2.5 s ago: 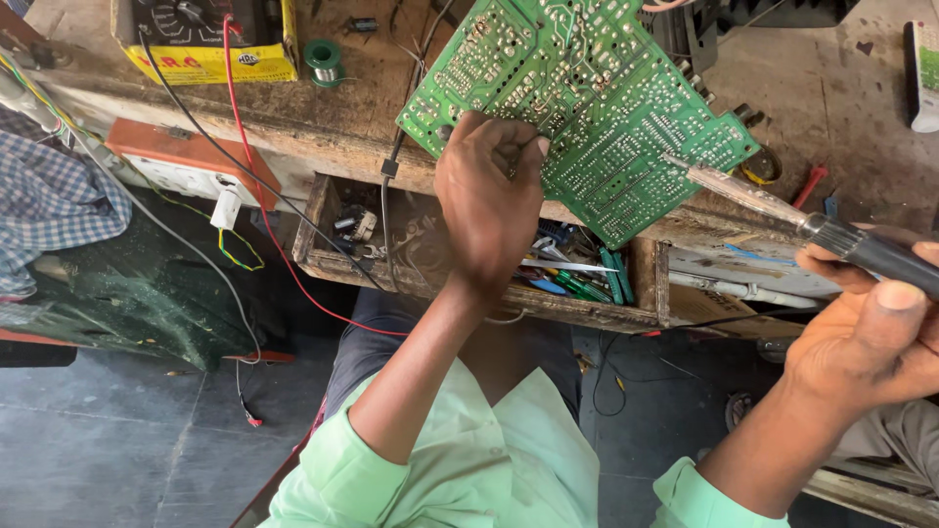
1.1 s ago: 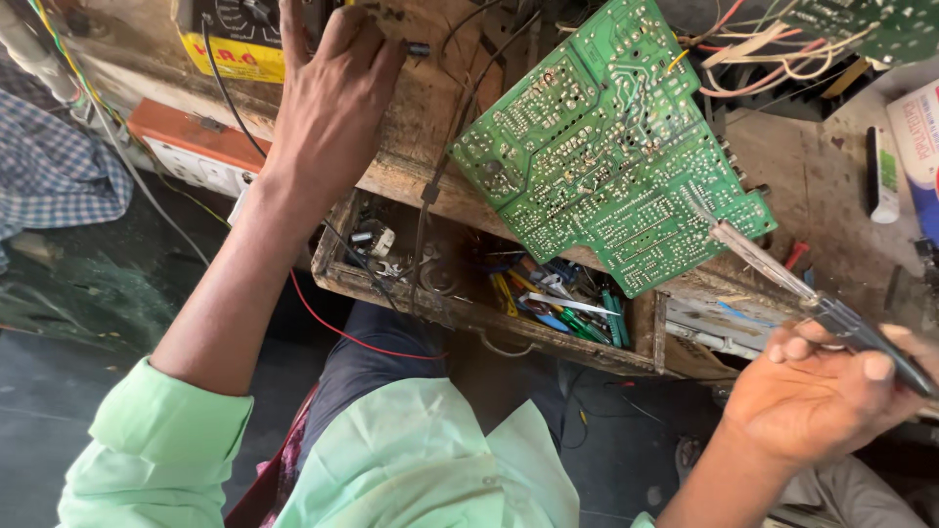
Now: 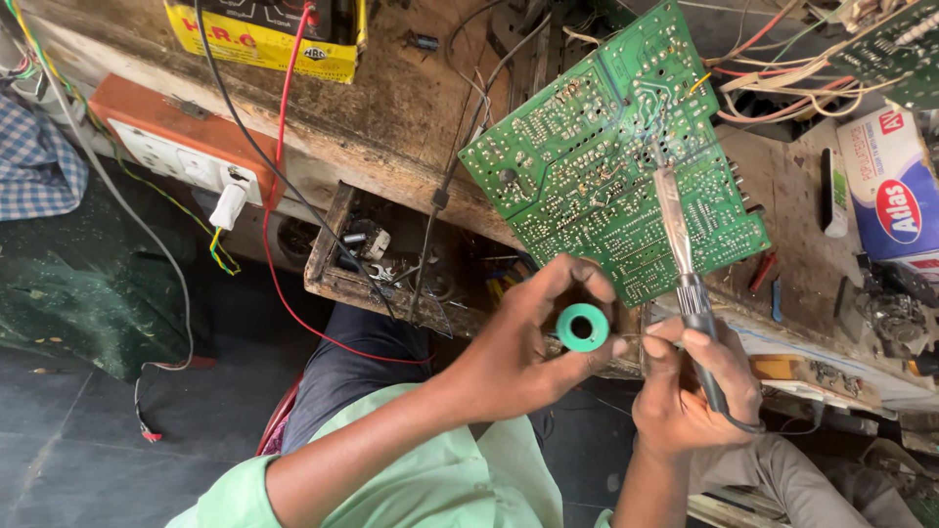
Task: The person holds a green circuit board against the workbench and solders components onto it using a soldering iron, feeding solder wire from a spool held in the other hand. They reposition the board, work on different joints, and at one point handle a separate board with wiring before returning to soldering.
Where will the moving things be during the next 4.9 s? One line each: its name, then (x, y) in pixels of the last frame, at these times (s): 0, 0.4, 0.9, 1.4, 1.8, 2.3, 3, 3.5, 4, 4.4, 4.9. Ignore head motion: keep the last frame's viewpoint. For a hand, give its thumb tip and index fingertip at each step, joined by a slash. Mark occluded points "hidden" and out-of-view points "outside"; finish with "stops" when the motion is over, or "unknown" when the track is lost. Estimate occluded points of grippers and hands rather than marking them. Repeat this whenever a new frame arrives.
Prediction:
soldering iron: (690, 286) (714, 283) (707, 272) (707, 270) (709, 268) (704, 270) (701, 272) (702, 269) (706, 268) (706, 268) (715, 273)
green solder wire spool: (582, 327) (538, 222) (556, 204) (558, 203) (559, 204) (564, 205) hidden hidden hidden hidden hidden
left hand: (616, 355)/(604, 315) (565, 222)/(552, 191) (564, 204)/(565, 162) (563, 205)/(565, 165) (563, 205)/(564, 167) (568, 205)/(569, 167) (565, 257)/(590, 202) (564, 258)/(591, 194) (564, 258)/(592, 195) (560, 259)/(591, 196) (556, 260)/(590, 196)
right hand: (651, 332)/(693, 335) (757, 351)/(770, 312) (772, 317)/(748, 298) (772, 309)/(744, 291) (772, 308)/(755, 288) (756, 306)/(747, 289) (749, 315)/(750, 295) (752, 313)/(750, 294) (760, 313)/(757, 294) (761, 311)/(755, 293) (770, 318)/(761, 301)

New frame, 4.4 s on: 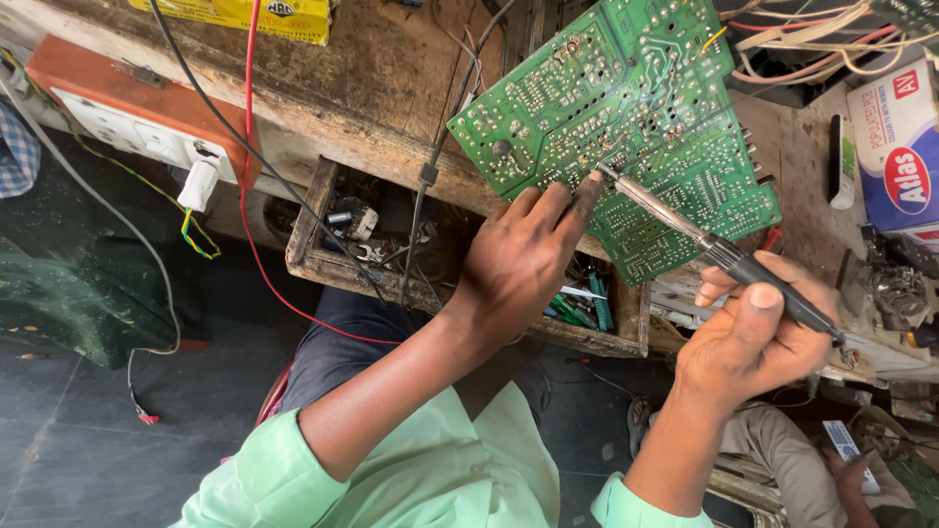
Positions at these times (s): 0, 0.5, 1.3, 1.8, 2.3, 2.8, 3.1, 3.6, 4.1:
soldering iron: (713, 245) (723, 250) (706, 257) (708, 256) (709, 254) (733, 260) (730, 259) (723, 256) (721, 254)
right hand: (772, 291)/(764, 271) (782, 298)/(771, 279) (754, 305)/(763, 281) (758, 301)/(766, 278) (761, 302)/(771, 279) (785, 312)/(794, 286) (782, 312)/(790, 286) (773, 303)/(778, 284) (774, 299)/(774, 280)

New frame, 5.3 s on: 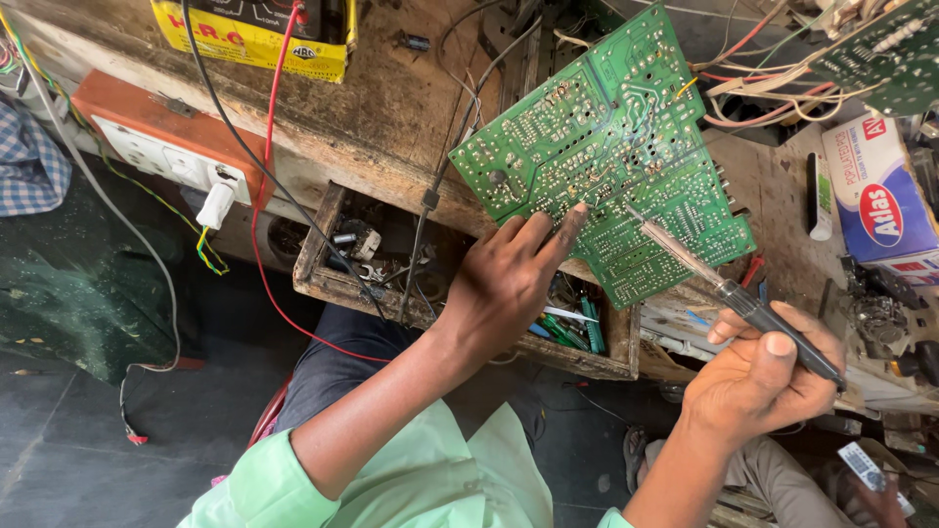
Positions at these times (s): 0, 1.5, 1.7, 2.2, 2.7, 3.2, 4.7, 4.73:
soldering iron: (729, 292) (675, 297) (684, 298) (739, 304) (755, 314) (720, 280) stops
green solder wire spool: hidden (589, 340) (588, 341) (556, 315) (526, 286) (574, 187) stops
left hand: (530, 258)/(577, 200) (622, 360)/(614, 324) (625, 362)/(613, 325) (591, 328)/(566, 317) (562, 286)/(539, 288) (562, 198)/(577, 171) (547, 188)/(584, 157) (547, 188)/(584, 157)
right hand: (782, 340)/(781, 318) (653, 352)/(700, 344) (667, 348)/(709, 347) (728, 361)/(766, 349) (796, 385)/(793, 341) (771, 334)/(749, 299) (758, 330)/(747, 298) (757, 329)/(747, 299)

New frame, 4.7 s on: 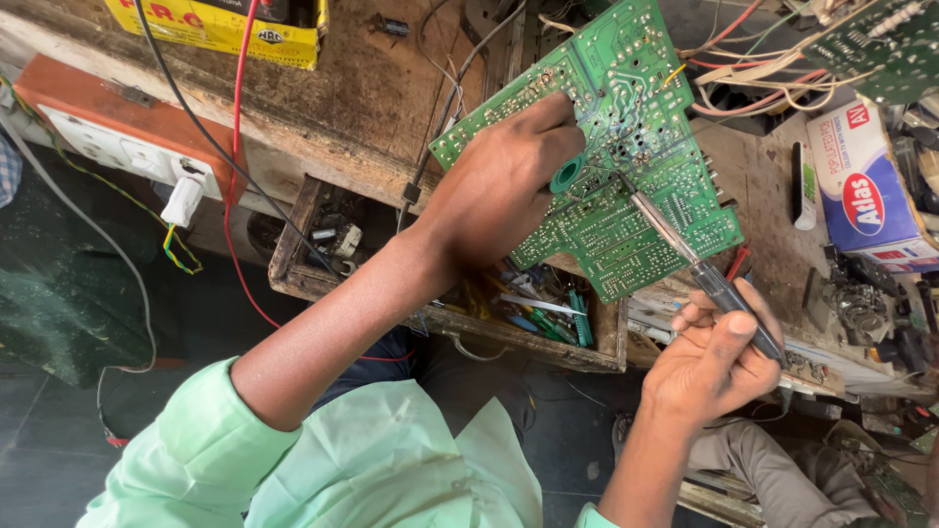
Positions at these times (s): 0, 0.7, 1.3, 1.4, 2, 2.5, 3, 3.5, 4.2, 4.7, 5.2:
soldering iron: (701, 270) (707, 266) (706, 266) (706, 265) (708, 266) (709, 268) (711, 269) (741, 356) (759, 292) (766, 331) (698, 272)
green solder wire spool: (565, 175) (570, 173) (543, 211) (526, 251) (497, 293) (493, 293) (490, 291) (482, 282) (513, 240) (551, 192) (513, 218)
left hand: (532, 181)/(569, 148) (537, 181)/(571, 153) (525, 217)/(547, 199) (526, 247)/(533, 237) (502, 299)/(513, 284) (501, 297)/(510, 277) (503, 296)/(508, 276) (503, 283)/(509, 264) (552, 232)/(547, 224) (577, 196)/(579, 176) (529, 220)/(532, 199)
right hand: (745, 323)/(734, 292) (750, 313)/(743, 288) (751, 313)/(740, 286) (751, 314)/(742, 287) (753, 315)/(741, 286) (754, 315)/(742, 287) (758, 321)/(744, 292) (769, 397)/(750, 379) (785, 314)/(780, 308) (809, 382)/(787, 360) (745, 315)/(731, 294)

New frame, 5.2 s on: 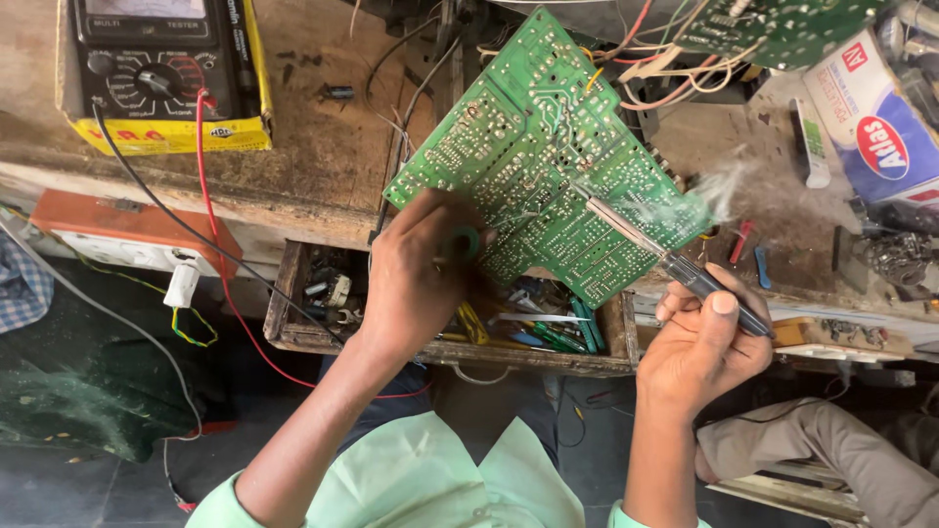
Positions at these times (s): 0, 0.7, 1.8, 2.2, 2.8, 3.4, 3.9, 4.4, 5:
green solder wire spool: (461, 245) (437, 262) (478, 222) (505, 207) (509, 204) (464, 270) (448, 282) (447, 282) (457, 269)
left hand: (479, 244)/(474, 224) (454, 260)/(450, 242) (467, 240)/(479, 207) (484, 219)/(506, 186) (482, 213)/(508, 183) (468, 279)/(470, 255) (463, 296)/(456, 266) (455, 295)/(458, 270) (469, 280)/(462, 256)
right hand: (724, 299)/(710, 278) (725, 294)/(704, 276) (721, 297)/(702, 279) (716, 299)/(697, 276) (710, 300)/(692, 280) (711, 304)/(699, 278) (713, 308)/(698, 283) (708, 305)/(692, 281) (701, 312)/(692, 285)

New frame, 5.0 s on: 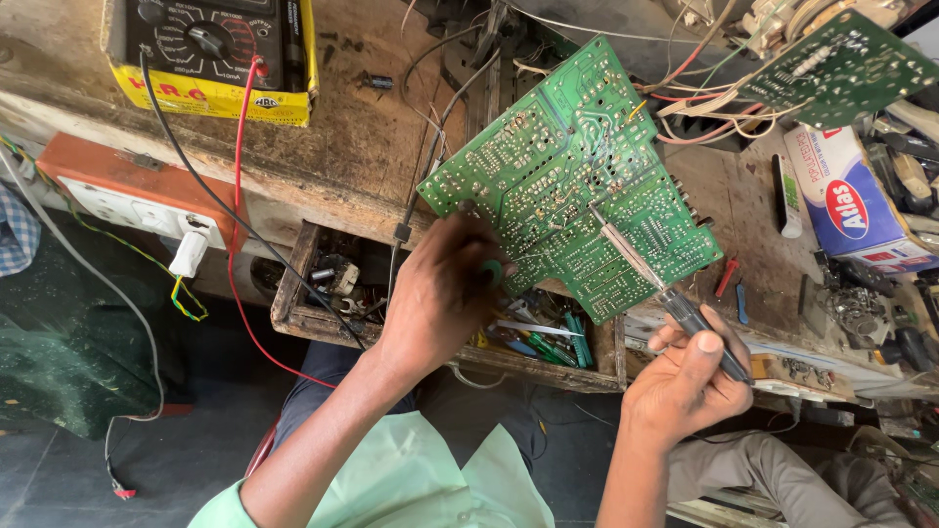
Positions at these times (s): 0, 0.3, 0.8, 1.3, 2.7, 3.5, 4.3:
green solder wire spool: (487, 273) (479, 274) (473, 278) (472, 277) (475, 273) (513, 235) (555, 216)
left hand: (497, 285)/(496, 260) (487, 284)/(489, 260) (480, 285)/(483, 258) (477, 282)/(481, 259) (476, 279)/(485, 255) (519, 235)/(518, 224) (538, 227)/(557, 196)
right hand: (710, 339)/(700, 313) (712, 338)/(698, 312) (714, 337)/(703, 312) (715, 337)/(704, 310) (720, 331)/(709, 305) stops

